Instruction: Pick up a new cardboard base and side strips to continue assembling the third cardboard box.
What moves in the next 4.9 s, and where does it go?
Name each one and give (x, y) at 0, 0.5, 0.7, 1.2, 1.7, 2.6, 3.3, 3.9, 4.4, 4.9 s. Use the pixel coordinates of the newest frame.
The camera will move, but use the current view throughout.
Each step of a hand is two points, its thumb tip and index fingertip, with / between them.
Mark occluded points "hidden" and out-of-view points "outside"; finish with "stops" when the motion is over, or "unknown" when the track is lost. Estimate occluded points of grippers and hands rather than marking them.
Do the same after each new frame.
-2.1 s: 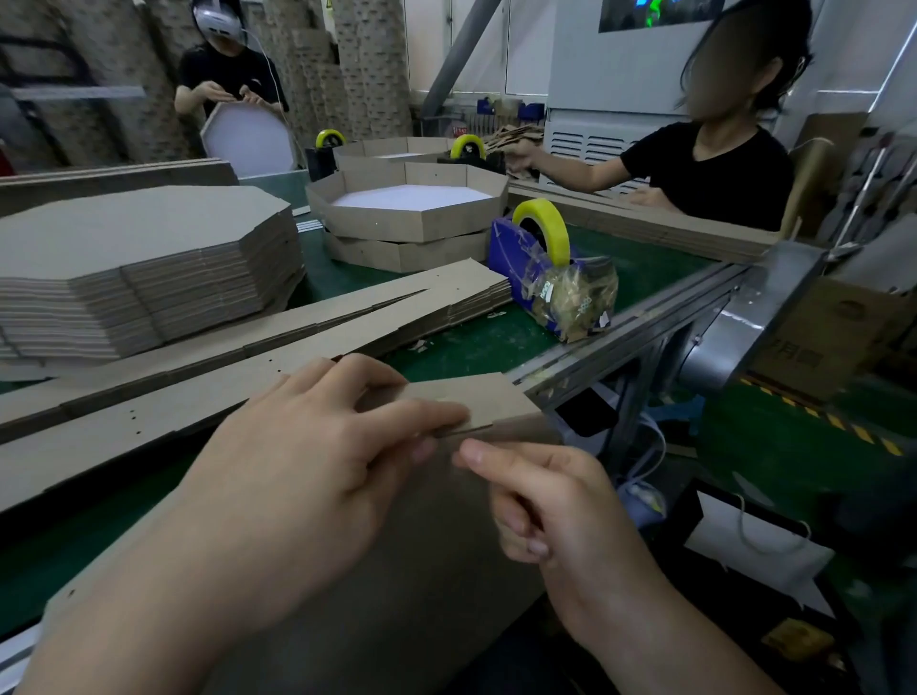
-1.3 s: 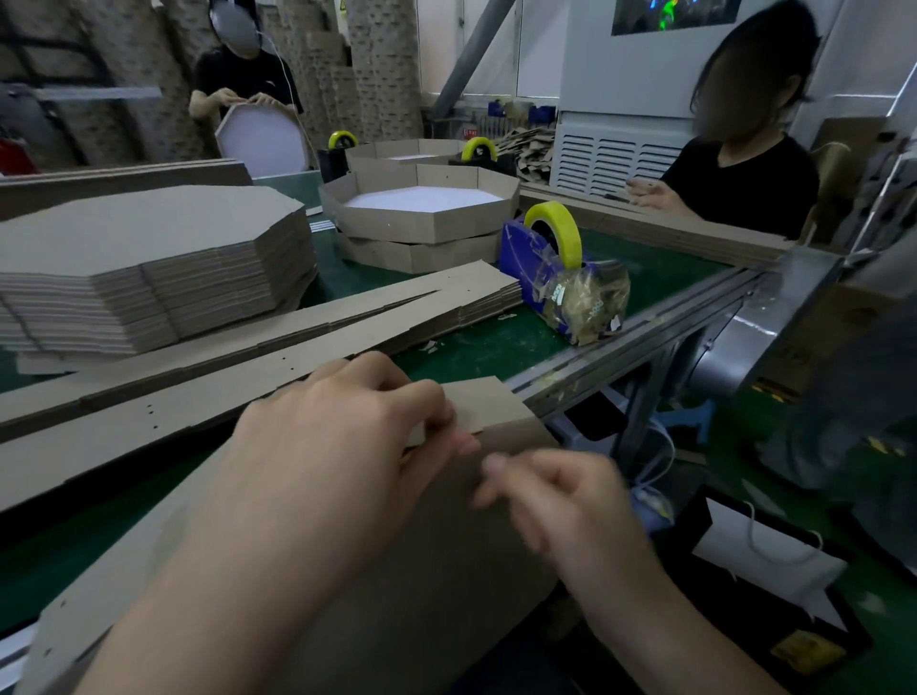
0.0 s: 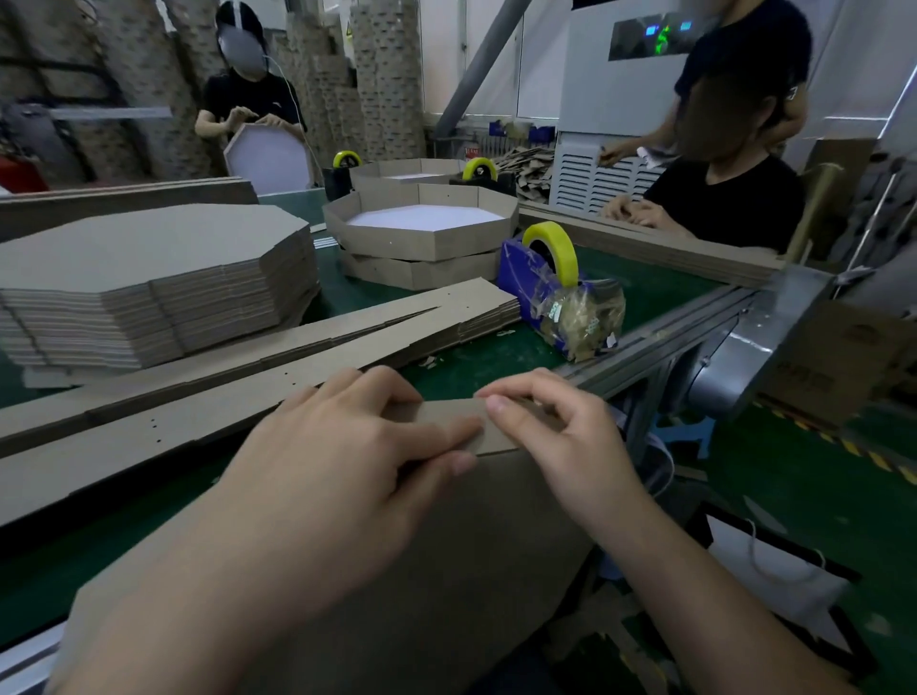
octagonal cardboard box base with side wall: (408, 588) (412, 558) (412, 557) (418, 556) (414, 561) (414, 589) (405, 589) (408, 591) (375, 607) (142, 640)
left hand: (471, 453)/(486, 437) (454, 441)/(470, 428) (451, 441)/(468, 428) (451, 440)/(466, 430) (458, 442)/(470, 427) (447, 473)/(454, 442) (437, 476)/(479, 436) (475, 450)/(437, 464) (375, 555)/(397, 453) (173, 491)/(170, 455)
right hand: (487, 405)/(474, 400) (603, 265)/(597, 280) (586, 269)/(589, 287) (613, 269)/(614, 270) (635, 324)/(632, 336) (489, 446)/(459, 465) (473, 478)/(446, 491) (460, 483)/(451, 539) (446, 433)/(463, 432) (262, 323)/(268, 362)

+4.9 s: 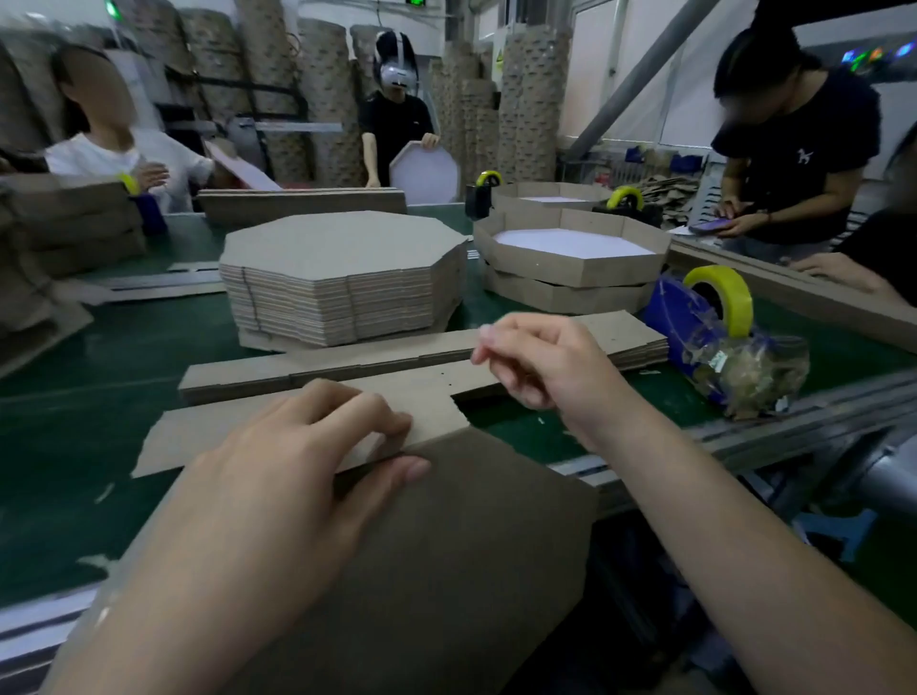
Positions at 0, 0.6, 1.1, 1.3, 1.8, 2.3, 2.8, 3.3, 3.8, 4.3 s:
octagonal cardboard box base with side wall: (394, 580) (299, 563) (306, 578) (298, 609) outside outside (598, 665) (577, 631) (570, 604) (573, 584)
long cardboard side strip: (423, 345) (441, 345) (404, 302) (430, 254) (816, 88) (835, 376) (750, 435) (703, 446) (670, 447) (635, 433)
left hand: (431, 465)/(410, 432) (308, 454)/(301, 429) (310, 462)/(301, 424) (294, 480)/(284, 420) (420, 540)/(399, 450) (516, 555)/(468, 492) (473, 548)/(471, 487) (458, 541)/(451, 475) (627, 498)/(649, 457) (631, 478)/(645, 445)
right hand: (475, 332)/(475, 367) (325, 365)/(337, 340) (292, 342)/(290, 285) (290, 307)/(285, 231) (783, 122)/outside (856, 446)/(769, 314) (768, 479)/(699, 377) (710, 475)/(650, 384) (682, 454)/(613, 390) (652, 424)/(598, 389)

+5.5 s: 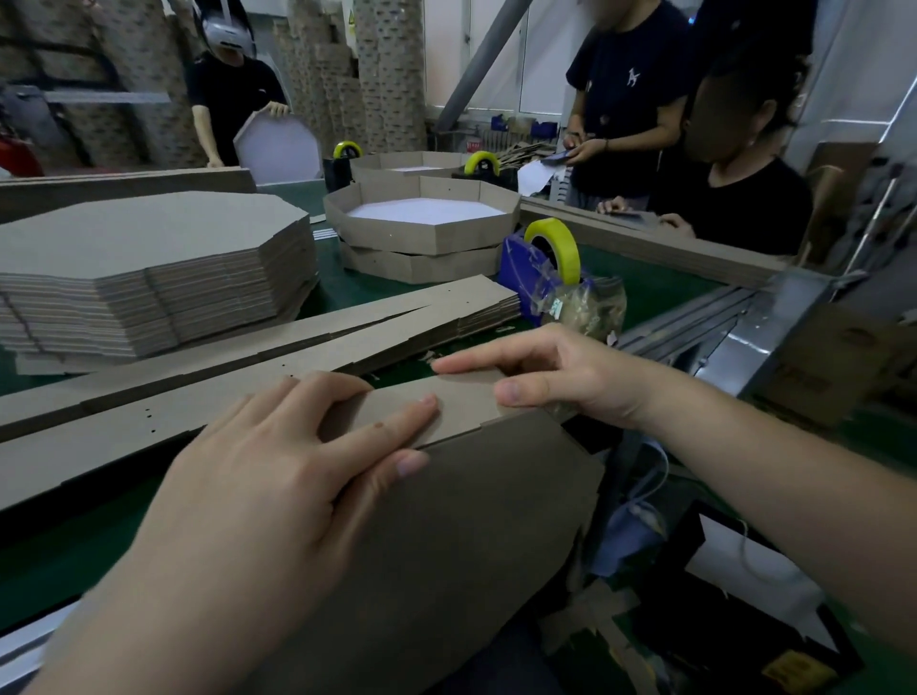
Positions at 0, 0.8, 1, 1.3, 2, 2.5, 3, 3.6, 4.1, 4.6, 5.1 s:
octagonal cardboard box base with side wall: (401, 566) (405, 551) (409, 549) (414, 546) (419, 550) (417, 557) (396, 570) (399, 568) (419, 576) (424, 567) (411, 563)
long cardboard side strip: (480, 401) (474, 401) (478, 398) (479, 395) (480, 398) (483, 393) (478, 393) (479, 400) (482, 397) (488, 398) (442, 412)
left hand: (405, 445)/(424, 401) (407, 443)/(424, 402) (410, 441)/(431, 394) (410, 425)/(409, 408) (410, 435)/(413, 413) (427, 434)/(433, 426) (415, 443)/(431, 426) (419, 457)/(434, 426) (470, 428)/(456, 447) (478, 424)/(446, 446) (422, 498)/(399, 399)
right hand: (489, 390)/(439, 366) (595, 273)/(596, 277) (602, 260)/(610, 263) (628, 281)/(640, 283) (627, 312)/(619, 317) (601, 319)/(600, 319) (445, 452)/(438, 470) (469, 450)/(446, 477) (475, 482)/(428, 473) (471, 469)/(467, 511) (476, 384)/(451, 361)

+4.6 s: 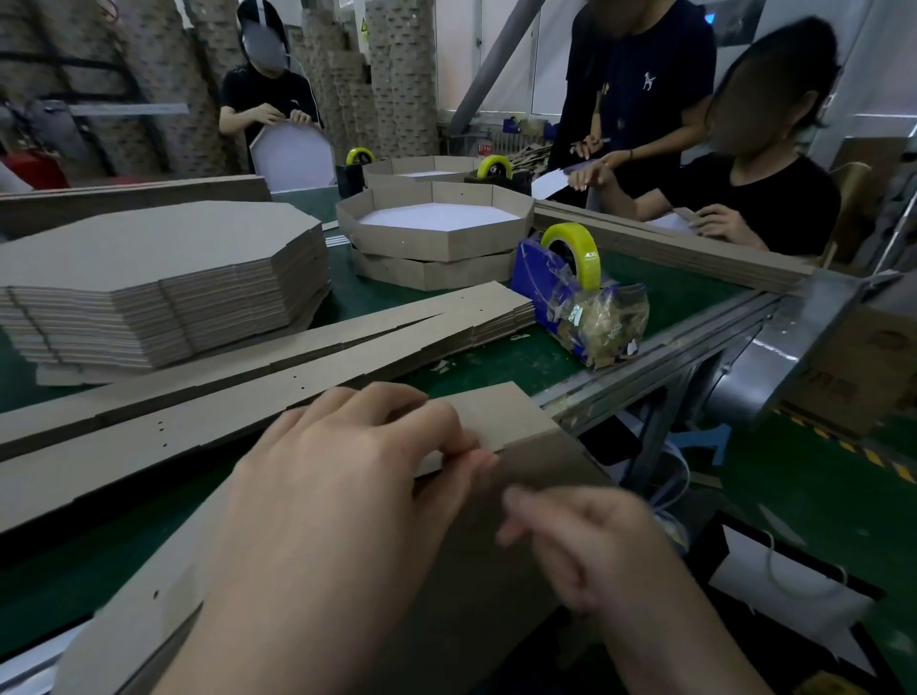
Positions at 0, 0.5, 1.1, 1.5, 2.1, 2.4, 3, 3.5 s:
octagonal cardboard box base with side wall: (437, 602) (423, 594) (436, 591) (465, 587) (465, 570) (470, 571) (472, 563) (470, 563)
long cardboard side strip: (504, 418) (456, 431) (508, 443) (507, 458) (549, 437) stops
left hand: (494, 447)/(460, 470) (435, 526)/(410, 418) (486, 531)/(459, 415) (525, 521)/(487, 426) (503, 492)/(498, 415) (502, 495)/(497, 416) (501, 488)/(495, 405) (498, 495)/(495, 407)
right hand: (487, 493)/(482, 537) (491, 403)/(465, 376) (555, 452)/(529, 411) (484, 412)/(468, 436) (606, 263)/(608, 288) (612, 262)/(613, 271) (651, 311)/(656, 328) (579, 320)/(647, 266)

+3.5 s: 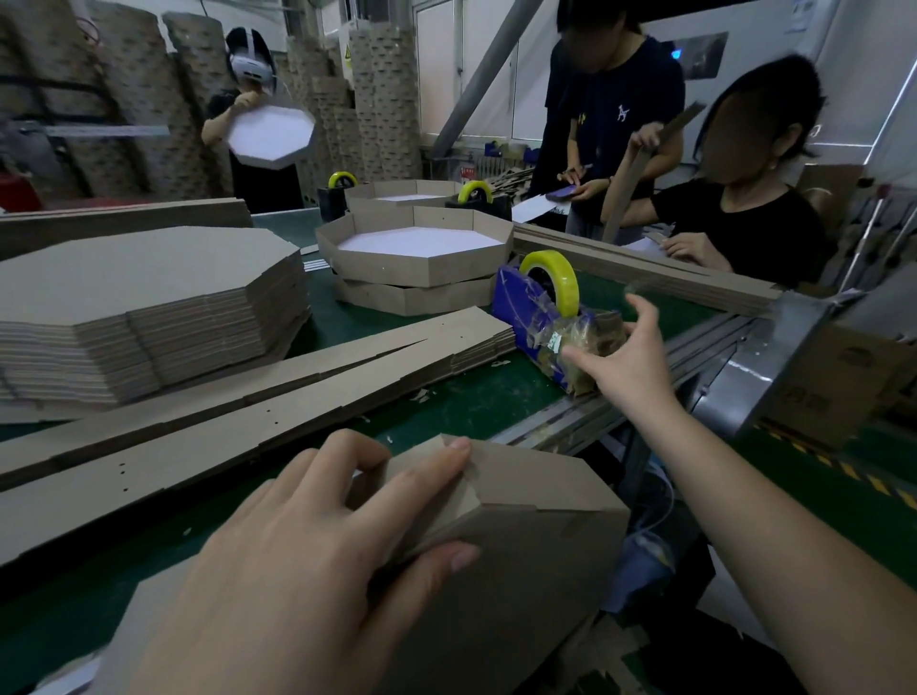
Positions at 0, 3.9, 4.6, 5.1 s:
right hand: (559, 348)/(623, 294) (604, 303)/(607, 304) (571, 324)/(582, 342) (425, 434)/(446, 450)

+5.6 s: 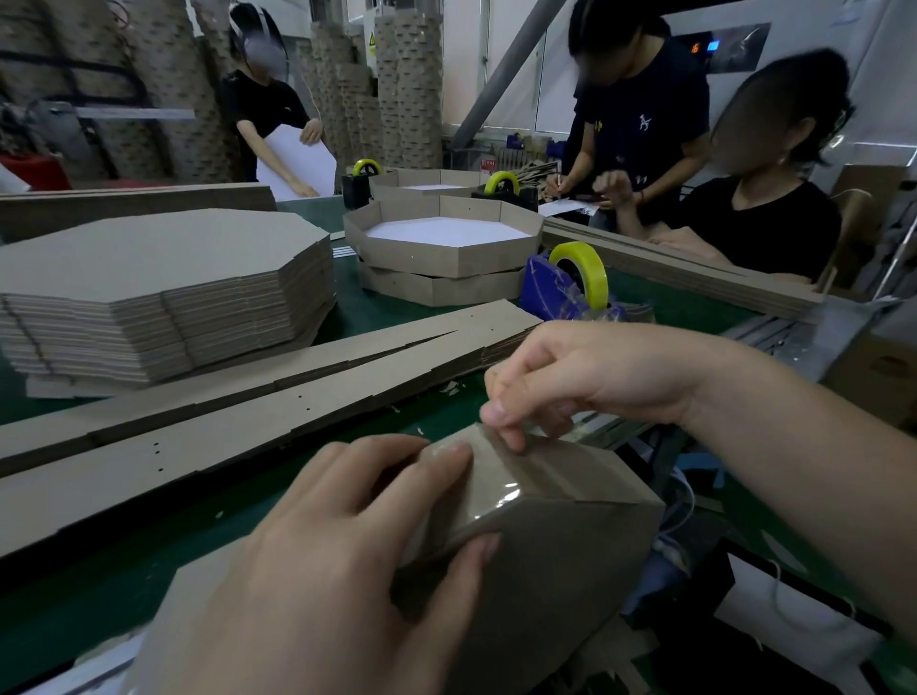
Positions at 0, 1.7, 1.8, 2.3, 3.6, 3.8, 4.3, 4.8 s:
octagonal cardboard box base with side wall: (480, 616) (504, 633) (493, 636) (468, 651) (469, 599) (475, 599) (472, 604) (467, 625)
long cardboard side strip: (556, 473) (479, 468) (453, 473) (490, 486) (524, 462) (531, 462) (524, 461) (518, 468)
right hand: (478, 430)/(515, 457) (634, 390)/(580, 435) (617, 401)/(577, 425) (510, 433)/(497, 463) (621, 302)/(617, 308) (627, 288)/(625, 293) (655, 334)/(657, 349) (611, 365)/(609, 377)

